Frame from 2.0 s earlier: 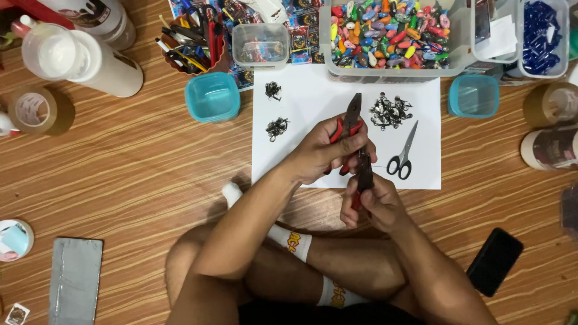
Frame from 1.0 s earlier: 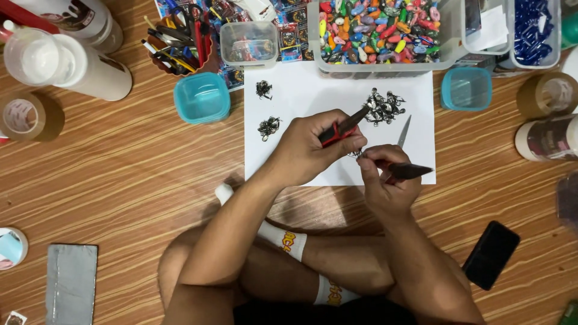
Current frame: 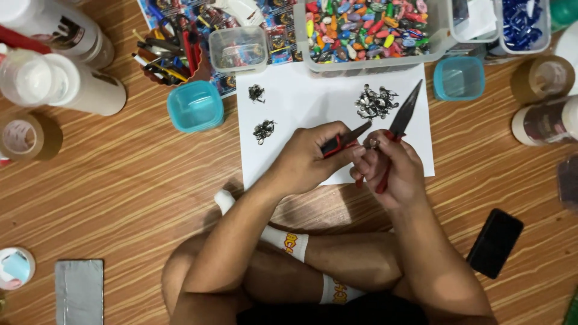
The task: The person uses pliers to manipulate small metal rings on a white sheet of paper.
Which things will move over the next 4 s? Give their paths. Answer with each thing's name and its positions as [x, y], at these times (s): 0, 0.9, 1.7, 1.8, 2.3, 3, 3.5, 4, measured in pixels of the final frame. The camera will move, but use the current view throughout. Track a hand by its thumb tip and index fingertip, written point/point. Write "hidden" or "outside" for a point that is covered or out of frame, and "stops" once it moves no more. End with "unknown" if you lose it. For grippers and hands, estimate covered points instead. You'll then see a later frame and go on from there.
short red-handled combination pliers: [341, 143] [335, 138] [346, 157] [349, 164] [350, 172] [342, 164] [344, 165] [333, 141]
red-handled long-nose pliers: [393, 135] [389, 131] [416, 166] [421, 171] [421, 178] [410, 174] [397, 174] [366, 134]
small metal clasp with ring: [372, 144] [358, 150] [373, 153] [377, 157] [374, 164] [366, 160] [362, 159] [346, 143]
left hand: [369, 156]/[357, 154] [357, 160]/[350, 152] [369, 176]/[382, 156] [374, 183]/[388, 160] [374, 190]/[390, 172] [364, 184]/[380, 169] [365, 183]/[374, 172] [339, 159]/[337, 146]
right hand: [382, 138]/[374, 147] [372, 139]/[366, 140] [420, 188]/[413, 158] [424, 193]/[417, 163] [425, 202]/[414, 171] [410, 190]/[404, 173] [401, 192]/[400, 177] [352, 145]/[351, 134]

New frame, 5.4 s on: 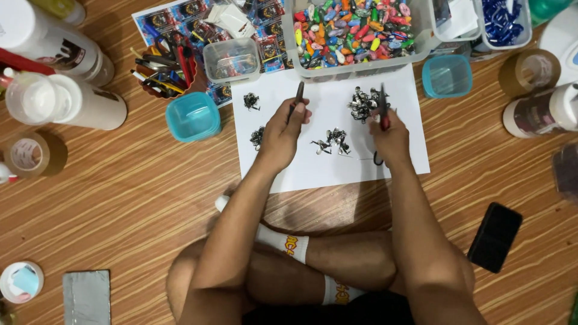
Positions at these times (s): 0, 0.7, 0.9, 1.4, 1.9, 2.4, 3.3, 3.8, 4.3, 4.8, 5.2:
short red-handled combination pliers: [295, 105] [288, 101] [302, 115] [317, 129] [319, 128] [313, 122] [316, 120] [331, 141] [333, 155] [318, 144] [299, 129]
red-handled long-nose pliers: [384, 116] [322, 146] [342, 130] [356, 127] [366, 128] [363, 136] [372, 131] [389, 154] [391, 171] [378, 154] [355, 164]
small metal clasp with ring: hidden hidden [325, 144] [330, 139] [337, 136] [333, 138] [341, 133] [359, 138] [360, 147] [345, 140] [327, 127]
left hand: [298, 106]/[308, 105] [296, 101]/[304, 102] [316, 123]/[314, 119] [323, 148]/[325, 136] [333, 148]/[330, 136] [325, 144]/[324, 130] [321, 133]/[325, 130] [332, 149]/[341, 147] [338, 167]/[335, 165] [325, 150]/[314, 152] [308, 133]/[294, 133]
right hand: [372, 122]/[372, 116] [328, 152]/[329, 149] [331, 146]/[330, 145] [338, 134]/[337, 136] [345, 133]/[343, 134] [339, 142]/[339, 136] [348, 133]/[351, 137] [366, 139]/[365, 148] [369, 153]/[369, 160] [352, 145]/[355, 147] [350, 178]/[356, 131]

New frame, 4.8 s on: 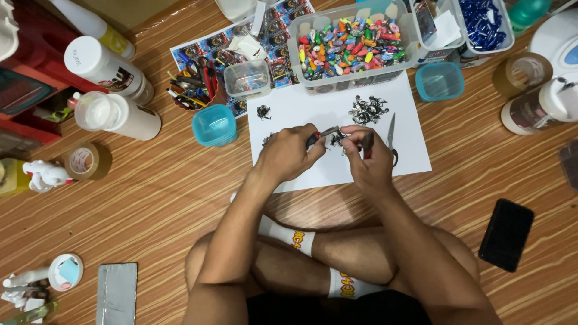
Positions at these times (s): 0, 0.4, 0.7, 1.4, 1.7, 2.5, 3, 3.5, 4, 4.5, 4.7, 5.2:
short red-handled combination pliers: [316, 137] [301, 126] [299, 127] [302, 131] [301, 131] [301, 131] [301, 134] [310, 130] [305, 127] [313, 138] [314, 141] [316, 143]
red-handled long-nose pliers: [368, 144] [350, 155] [333, 162] [336, 157] [337, 158] [346, 166] [355, 148] [364, 131] [358, 127] [364, 152] stops
small metal clasp with ring: [339, 134] [324, 124] [323, 125] [328, 125] [328, 126] [327, 128] [329, 134] [334, 139] stops
left hand: [321, 141]/[314, 145] [307, 128]/[298, 131] [304, 129]/[296, 131] [313, 126]/[303, 135] [315, 128]/[304, 134] [314, 126]/[303, 135] [314, 130]/[305, 138] [320, 132]/[322, 135] [326, 148]/[326, 127] [330, 148]/[333, 133] [330, 150]/[333, 136] [332, 152]/[337, 137]
right hand: [345, 138]/[348, 140] [346, 167]/[349, 128] [332, 174]/[333, 135] [339, 161]/[335, 131] [342, 162]/[338, 131] [337, 176]/[333, 146] [334, 143]/[335, 140] [346, 135]/[343, 137] [346, 141]/[347, 123] [366, 159]/[353, 140] [365, 158]/[353, 141] [366, 161]/[353, 145]

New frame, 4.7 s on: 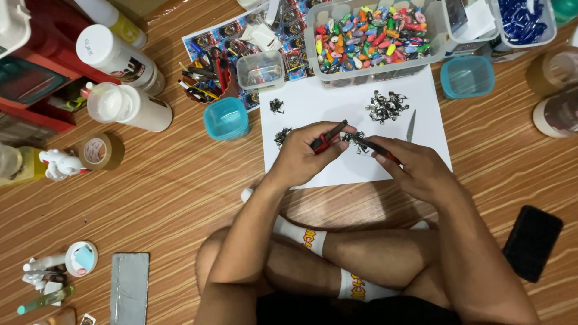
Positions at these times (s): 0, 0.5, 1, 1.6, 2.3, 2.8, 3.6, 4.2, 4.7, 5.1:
short red-handled combination pliers: [328, 138] [330, 141] [329, 141] [324, 139] [332, 136] [332, 137] [318, 124] [315, 124] [319, 124] [322, 138]
red-handled long-nose pliers: [381, 151] [380, 152] [379, 153] [377, 148] [386, 127] [386, 127] [378, 155] [382, 150] [384, 134] [396, 137]
small metal clasp with ring: [349, 136] [348, 138] [345, 140] [343, 137] [357, 141] [358, 144] [348, 144] [353, 144] [360, 140] [383, 131]
left hand: [344, 148]/[348, 134] [346, 151]/[352, 135] [344, 152]/[351, 138] [340, 148]/[347, 134] [349, 150]/[349, 144] [349, 151]/[350, 145] [339, 135]/[338, 124] [334, 132]/[333, 123] [337, 131]/[336, 123] [328, 146]/[326, 147]
right hand: [382, 157]/[369, 138] [382, 160]/[369, 142] [377, 162]/[371, 145] [379, 151]/[372, 141] [368, 137]/[363, 139] [369, 135]/[365, 140] [351, 147]/[353, 144] [354, 149]/[358, 144] [365, 136]/[366, 136] [390, 132]/[386, 133]

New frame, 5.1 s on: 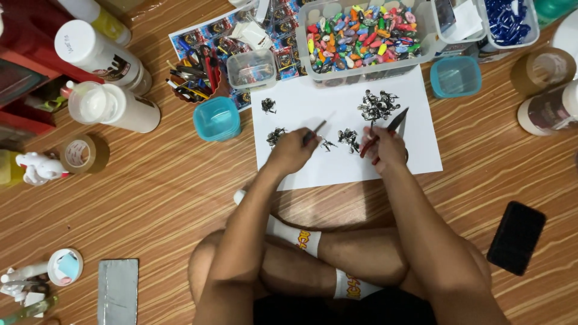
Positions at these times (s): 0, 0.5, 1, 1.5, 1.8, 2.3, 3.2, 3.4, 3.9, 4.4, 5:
short red-handled combination pliers: [311, 135] [316, 138] [325, 146] [325, 127] [327, 120] [317, 117] [317, 122] [323, 126] [330, 163] [332, 177] [323, 153]
red-handled long-nose pliers: [384, 134] [363, 129] [373, 126] [362, 125] [373, 119] [366, 120] [362, 135] [369, 142] [393, 181] [398, 203] [394, 155]
small metal clasp with ring: hidden hidden hidden [343, 130] [348, 128] [341, 123] [344, 123] [348, 129] [360, 158] [365, 174] [352, 151]
left hand: [317, 143]/[315, 144] [319, 146]/[317, 146] [322, 153]/[322, 146] [339, 135]/[338, 131] [343, 128]/[343, 123] [335, 121]/[331, 115] [337, 123]/[334, 119] [329, 121]/[334, 121] [339, 169]/[341, 163] [345, 186]/[338, 179] [335, 160]/[319, 154]
right hand: [378, 128]/[374, 129] [353, 139]/[354, 134] [366, 138]/[364, 132] [349, 138]/[350, 126] [356, 133]/[356, 121] [348, 133]/[352, 121] [343, 130]/[348, 130] [354, 132]/[355, 133] [367, 161]/[371, 167] [374, 180]/[377, 186] [374, 164]/[382, 149]

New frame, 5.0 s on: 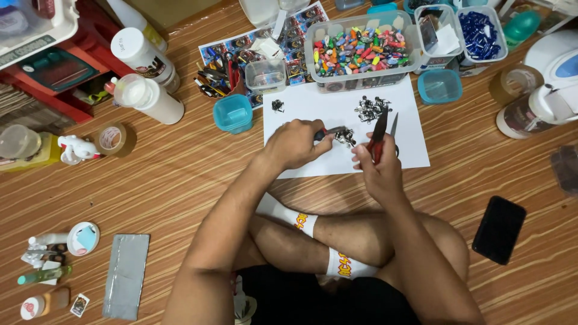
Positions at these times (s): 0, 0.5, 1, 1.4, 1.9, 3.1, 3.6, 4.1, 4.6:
short red-handled combination pliers: [322, 135] [299, 121] stops
red-handled long-nose pliers: [377, 140] [344, 153] [336, 158] [334, 159] [335, 160] [326, 159] [326, 158] [328, 155] [325, 152]
small metal clasp with ring: [344, 134] [320, 122] [323, 124] [324, 128] [323, 128] [321, 127] [322, 127] [322, 126] [322, 122]
left hand: [330, 138]/[318, 137] [307, 121]/[297, 127] [311, 123]/[303, 126] [311, 126]/[303, 129] [312, 124]/[302, 133] [312, 125]/[297, 138] [313, 125]/[300, 138] [313, 124]/[301, 134] [314, 121]/[302, 131]
right hand: [362, 146]/[369, 137] [344, 162]/[349, 130] [339, 169]/[338, 138] [338, 170]/[335, 140] [338, 168]/[335, 138] [326, 166]/[332, 134] [325, 162]/[332, 134] [330, 158]/[333, 133] [326, 155]/[331, 130]

